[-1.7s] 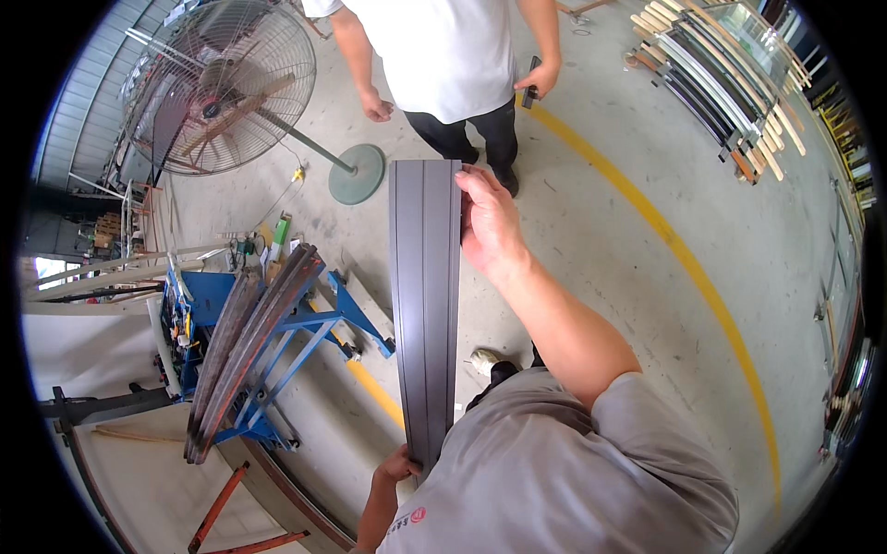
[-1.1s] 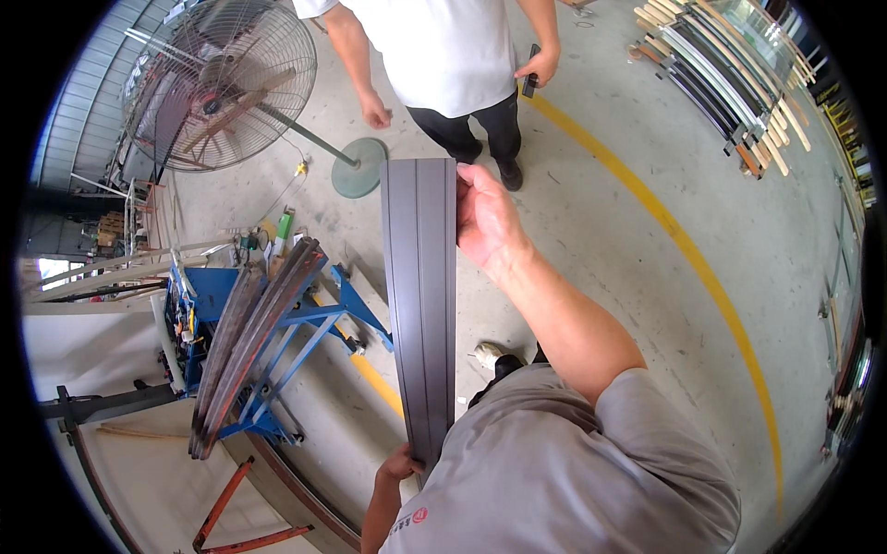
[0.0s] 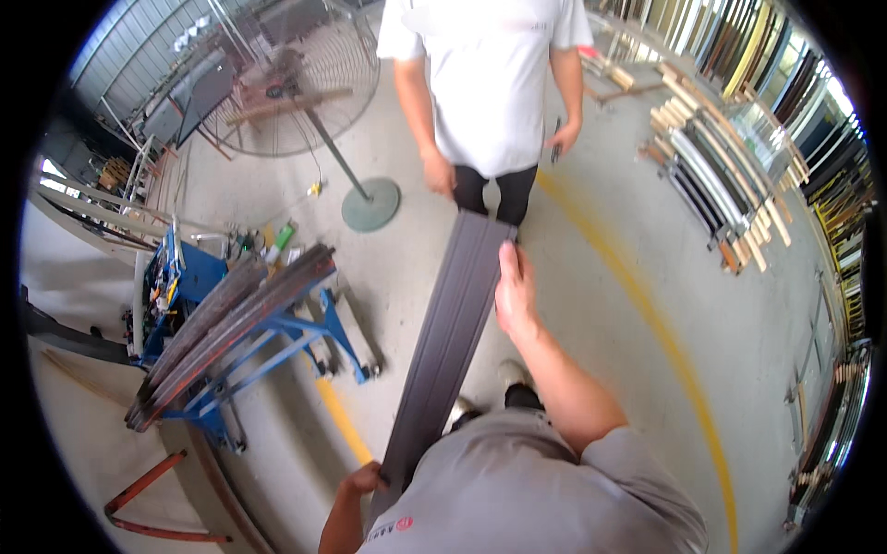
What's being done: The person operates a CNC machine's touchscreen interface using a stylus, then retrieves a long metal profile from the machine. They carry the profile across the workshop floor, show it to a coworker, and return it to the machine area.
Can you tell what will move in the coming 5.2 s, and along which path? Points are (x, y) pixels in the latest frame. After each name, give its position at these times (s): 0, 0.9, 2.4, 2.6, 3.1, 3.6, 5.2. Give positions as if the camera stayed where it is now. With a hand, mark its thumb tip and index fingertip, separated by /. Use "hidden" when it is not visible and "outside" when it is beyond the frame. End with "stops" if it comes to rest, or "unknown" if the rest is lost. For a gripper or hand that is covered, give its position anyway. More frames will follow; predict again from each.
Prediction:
long dark grey grooved metal profile: (432, 381) (528, 437) outside outside outside outside hidden
left hand: (385, 488)/(386, 481) (430, 495)/(434, 484) outside outside outside outside unknown
right hand: (507, 243)/(498, 243) (726, 295)/(700, 274) outside outside outside outside unknown

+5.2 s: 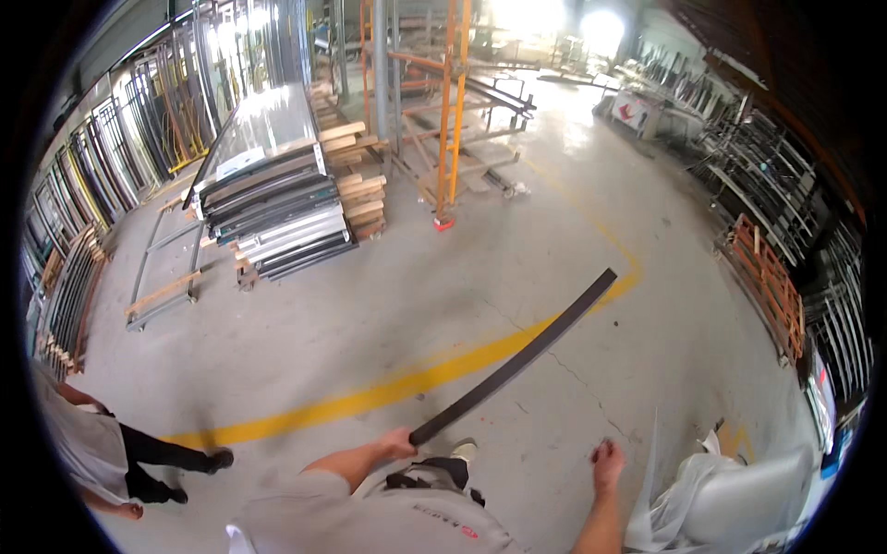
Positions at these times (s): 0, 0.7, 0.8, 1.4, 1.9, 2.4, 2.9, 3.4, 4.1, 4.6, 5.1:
long dark grey grooved metal profile: (471, 399) (624, 189) (627, 187) (635, 139) (605, 110) (575, 90) (560, 77) (539, 68) (508, 55) (484, 46) (463, 36)
left hand: (410, 454)/(404, 451) (614, 212)/(607, 214) (618, 206)/(611, 208) (631, 151)/(627, 150) (611, 125)/(608, 124) (583, 98)/(581, 100) (568, 83)/(566, 84) (545, 73)/(544, 74) (515, 60)/(514, 60) (490, 50)/(488, 49) (468, 40)/(467, 39)
right hand: (599, 450)/(593, 452) (634, 247)/(632, 250) (631, 227)/(628, 230) (633, 137)/(632, 139) (608, 111)/(605, 113) (619, 139)/(620, 140) (595, 118)/(596, 120) (568, 98)/(570, 99) (525, 67)/(524, 68) (516, 76)/(517, 76) (475, 58)/(475, 58)

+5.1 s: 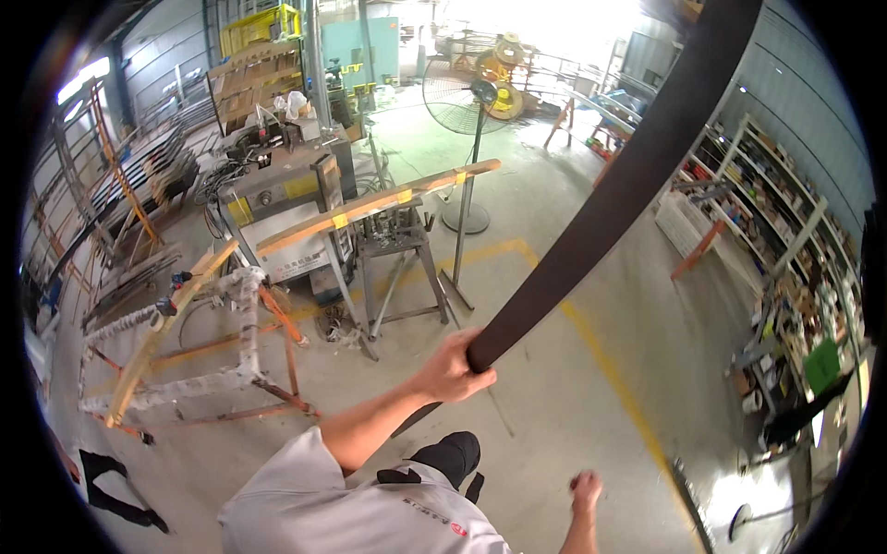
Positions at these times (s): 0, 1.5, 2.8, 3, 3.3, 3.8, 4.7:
long dark grey grooved metal profile: (541, 294) (620, 112) (601, 105) hidden hidden hidden hidden
left hand: (494, 369)/(494, 353) (572, 144)/(571, 140) (571, 103)/(569, 105) (505, 108)/(503, 110) (474, 104)/(475, 106) (475, 104)/(477, 105) (443, 78)/(443, 79)
right hand: (578, 479)/(573, 480) (640, 94)/(634, 98) (590, 111)/(595, 112) (551, 111)/(552, 114) (524, 107)/(525, 110) (438, 81)/(436, 82) (355, 102)/(343, 102)

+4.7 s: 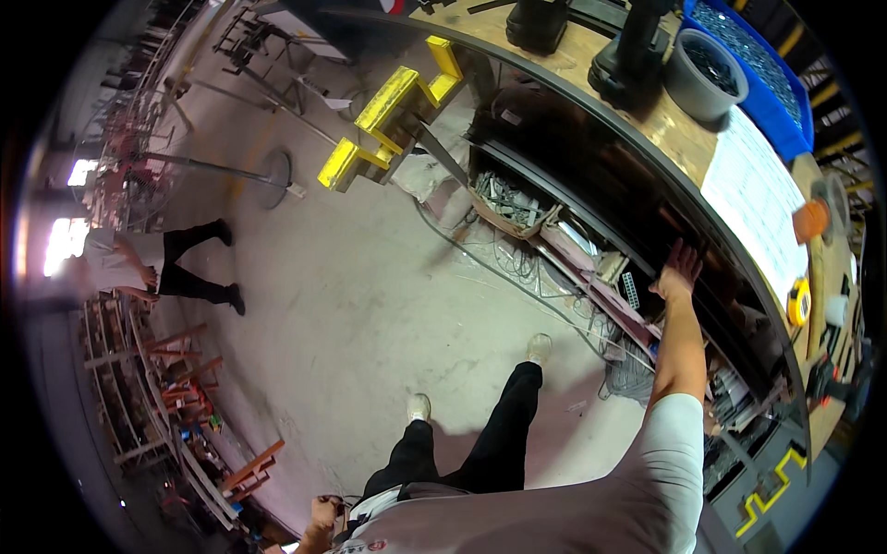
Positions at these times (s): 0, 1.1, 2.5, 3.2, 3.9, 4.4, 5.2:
shorter grey grooved metal profile: (644, 263) (416, 481) (245, 488) (269, 472) (265, 474) (258, 469) (253, 470)
left hand: (337, 501)/(343, 502) (293, 397)/(332, 387) (182, 466)/(187, 464) (248, 467)/(247, 459) (244, 477)/(246, 465) (233, 482)/(234, 473) (227, 485)/(226, 479)
right hand: (655, 288)/(684, 240) outside/(507, 549) (393, 487)/(420, 481) (398, 481)/(425, 474) (396, 483)/(425, 478) (382, 471)/(413, 455) (377, 464)/(408, 462)

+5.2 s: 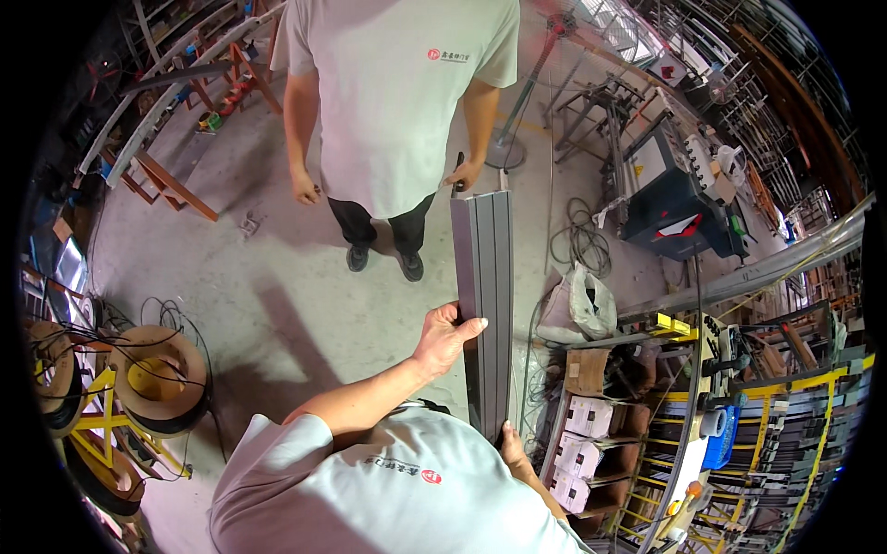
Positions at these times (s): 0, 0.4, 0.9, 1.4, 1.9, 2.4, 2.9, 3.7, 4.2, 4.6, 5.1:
shorter grey grooved metal profile: (488, 335) (494, 335) (494, 338) (495, 340) (498, 334) (494, 338) (490, 331) (495, 338) (512, 333) (508, 333) (522, 345)
left hand: (484, 322)/(486, 314) (477, 321)/(482, 318) (478, 324)/(481, 325) (456, 217)/(466, 215) (479, 321)/(485, 306) (460, 233)/(471, 238) (486, 208)/(474, 205) (460, 200)/(472, 210) (435, 294)/(447, 302) (334, 409)/(330, 414) (411, 371)/(405, 374)
right hand: (509, 420)/(495, 433) (510, 432)/(503, 444) (510, 436)/(503, 443) (510, 438)/(505, 447) (510, 438)/(509, 447) (509, 437)/(505, 449) (507, 438)/(507, 447) (503, 442)/(506, 447) (508, 443)/(509, 449) (512, 439)/(511, 442) (518, 445)/(516, 449)

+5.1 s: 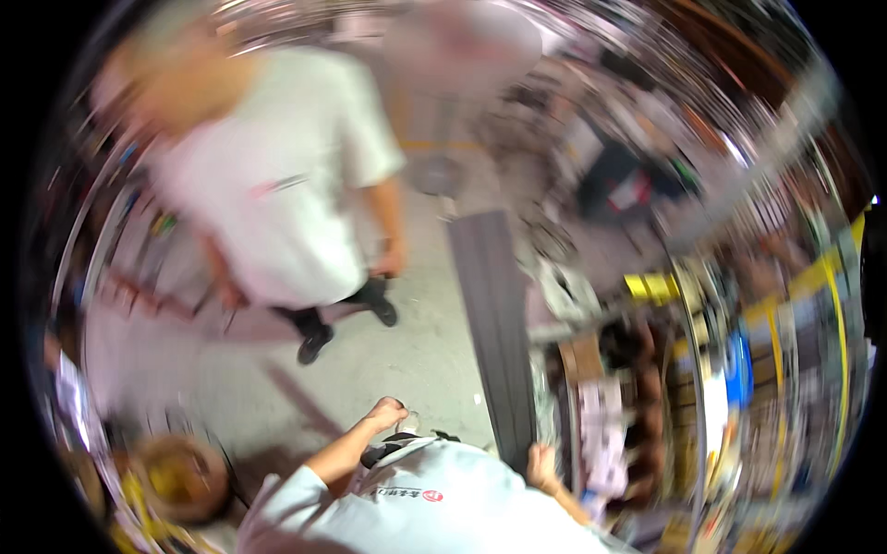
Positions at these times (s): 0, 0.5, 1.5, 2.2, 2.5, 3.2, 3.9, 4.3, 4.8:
shorter grey grooved metal profile: (502, 353) (566, 437) (650, 442) (630, 407) (633, 431) (660, 512) hidden hidden hidden
left hand: (404, 411)/(400, 416) (455, 417)/(447, 417) (629, 404)/(631, 414) (629, 395)/(629, 399) (631, 400)/(627, 401) (547, 530)/(545, 523) outside unknown
right hand: (528, 446)/(530, 451) (567, 497)/(561, 508) (645, 385)/(640, 392) (511, 517)/(499, 520) (486, 496)/(473, 490) outside/(416, 546) outside unknown

